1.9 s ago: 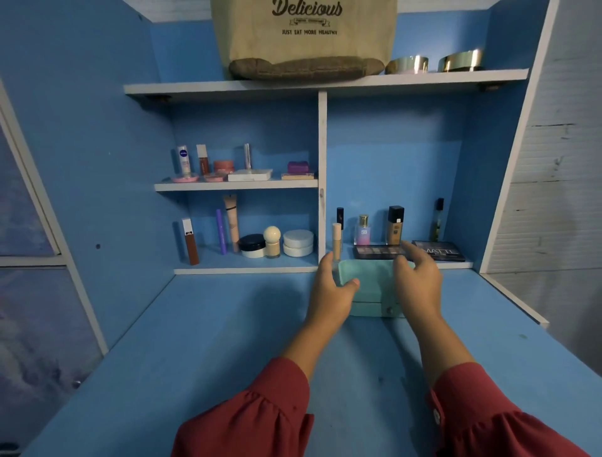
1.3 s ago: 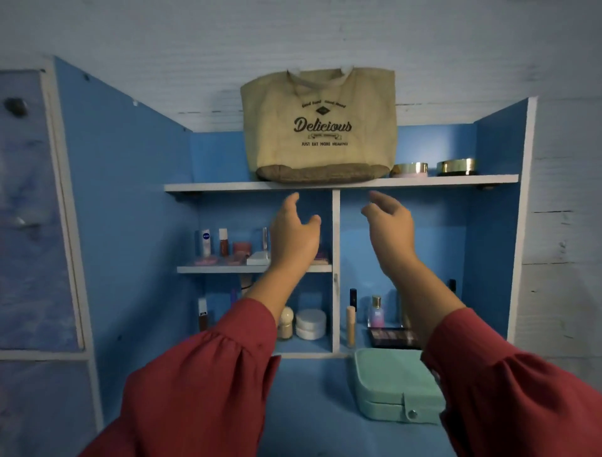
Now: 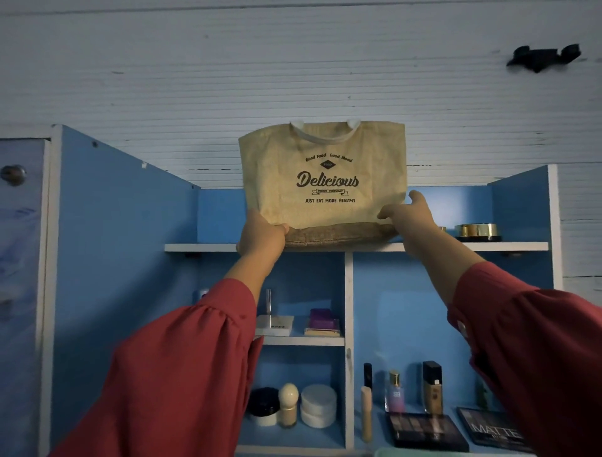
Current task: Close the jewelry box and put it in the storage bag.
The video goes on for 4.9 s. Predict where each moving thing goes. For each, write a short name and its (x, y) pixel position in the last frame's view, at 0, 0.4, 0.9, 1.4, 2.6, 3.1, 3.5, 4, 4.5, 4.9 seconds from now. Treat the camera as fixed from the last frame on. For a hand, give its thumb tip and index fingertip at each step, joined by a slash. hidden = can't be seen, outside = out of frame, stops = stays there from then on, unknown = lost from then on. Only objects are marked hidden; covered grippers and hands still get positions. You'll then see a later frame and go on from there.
beige printed zippered tote bag: (325, 185) (322, 163) (322, 192) (307, 383) outside outside outside stops
left hand: (287, 223)/(271, 215) (268, 212)/(256, 204) (232, 263)/(219, 248) outside/(190, 436) (288, 401)/(291, 381) outside outside outside outside outside
right hand: (382, 216)/(409, 193) (393, 202)/(419, 170) (429, 274)/(433, 239) outside/(413, 439) outside outside outside (388, 433)/(394, 441) (393, 440)/(401, 449) (396, 437)/(396, 453)

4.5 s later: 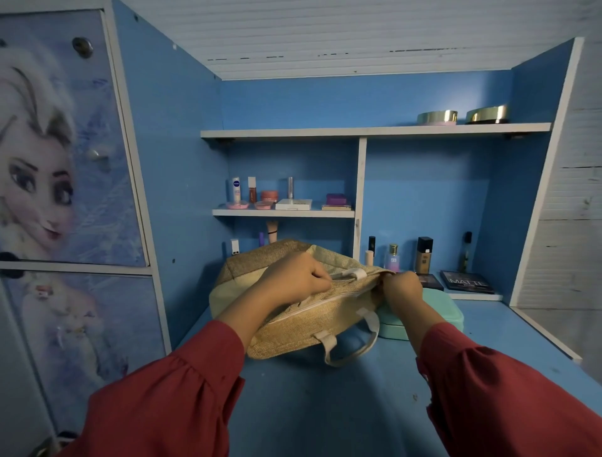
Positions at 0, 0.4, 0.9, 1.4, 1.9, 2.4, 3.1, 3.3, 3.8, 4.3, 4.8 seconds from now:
mint green jewelry box: (423, 312) (423, 312) (423, 312) (423, 312) (423, 312) (423, 312) (423, 312) (423, 312) (423, 312) (421, 307) (431, 300)
beige printed zippered tote bag: (297, 298) (299, 297) (300, 297) (300, 297) (302, 296) (304, 296) (304, 287) (304, 290) stops
left hand: (327, 282)/(329, 291) (328, 280)/(332, 285) (327, 273)/(331, 278) (327, 273)/(325, 287) (326, 270)/(319, 288) (324, 262)/(326, 269) (289, 216)/(292, 231) (297, 221)/(298, 236) (307, 239)/(310, 250) stops
right hand: (387, 276)/(392, 283) (389, 272)/(388, 283) (381, 274)/(378, 276) (358, 287)/(356, 288) (281, 321)/(278, 324) (300, 304)/(301, 307) (303, 334)/(296, 321) (304, 339)/(297, 325) (402, 303)/(416, 295) (415, 310)/(422, 314) (423, 285)/(448, 317)

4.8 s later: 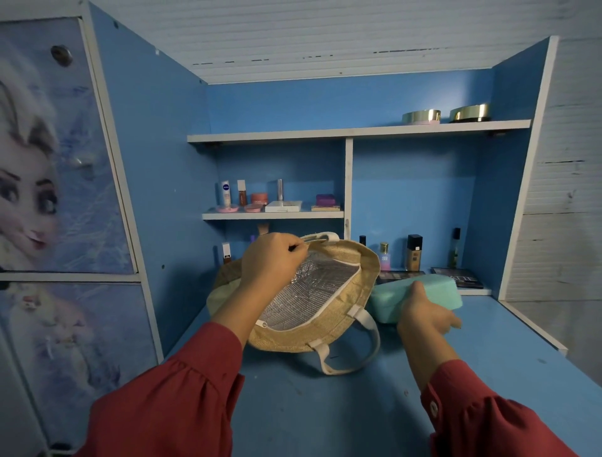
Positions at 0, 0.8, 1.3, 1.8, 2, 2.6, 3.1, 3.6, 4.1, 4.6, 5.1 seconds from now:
mint green jewelry box: (415, 297) (405, 264) (313, 293) (302, 286) (301, 289) (314, 297) (314, 297) (314, 297) (314, 297) (314, 297) hidden
left hand: (299, 243)/(302, 254) (285, 238)/(292, 247) (300, 240)/(305, 244) (314, 240)/(317, 236) (314, 243)/(318, 241) (320, 262)/(322, 263) (305, 303)/(322, 266) (274, 315)/(314, 261) (265, 314)/(310, 257) (251, 314)/(303, 264) (295, 328)/(311, 285)
right hand: (412, 282)/(437, 313) (396, 254)/(435, 256) (329, 271)/(338, 283) (306, 273)/(307, 284) (306, 276)/(309, 288) (264, 340)/(259, 328) (271, 324)/(270, 327) (278, 319)/(272, 318) (277, 321)/(273, 322) (323, 315)/(320, 317) (353, 305)/(352, 309)

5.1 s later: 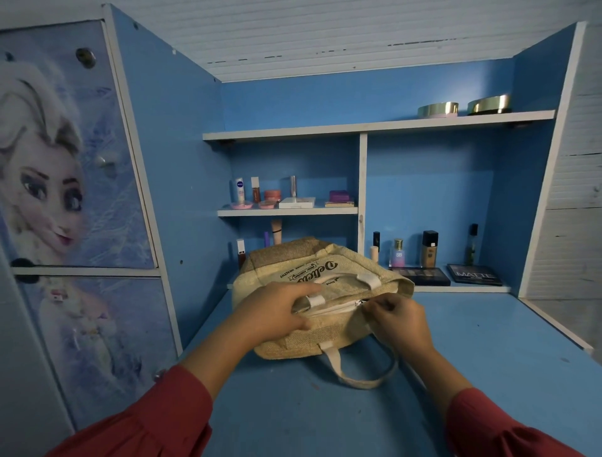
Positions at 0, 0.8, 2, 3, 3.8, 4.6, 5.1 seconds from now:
beige printed zippered tote bag: (318, 298) (318, 301) (335, 312) (355, 285) (353, 280) stops
left hand: (311, 323)/(326, 280) (332, 297)/(334, 295) (280, 264)/(265, 276) (298, 271)/(283, 254) (300, 283)/(301, 289) (323, 329)/(288, 280) (323, 322)/(286, 275)
right hand: (368, 301)/(367, 304) (410, 297)/(412, 304) (395, 270)/(391, 270) (324, 226)/(311, 207) (420, 279)/(437, 271) (386, 301)/(424, 282) (392, 301)/(419, 279)

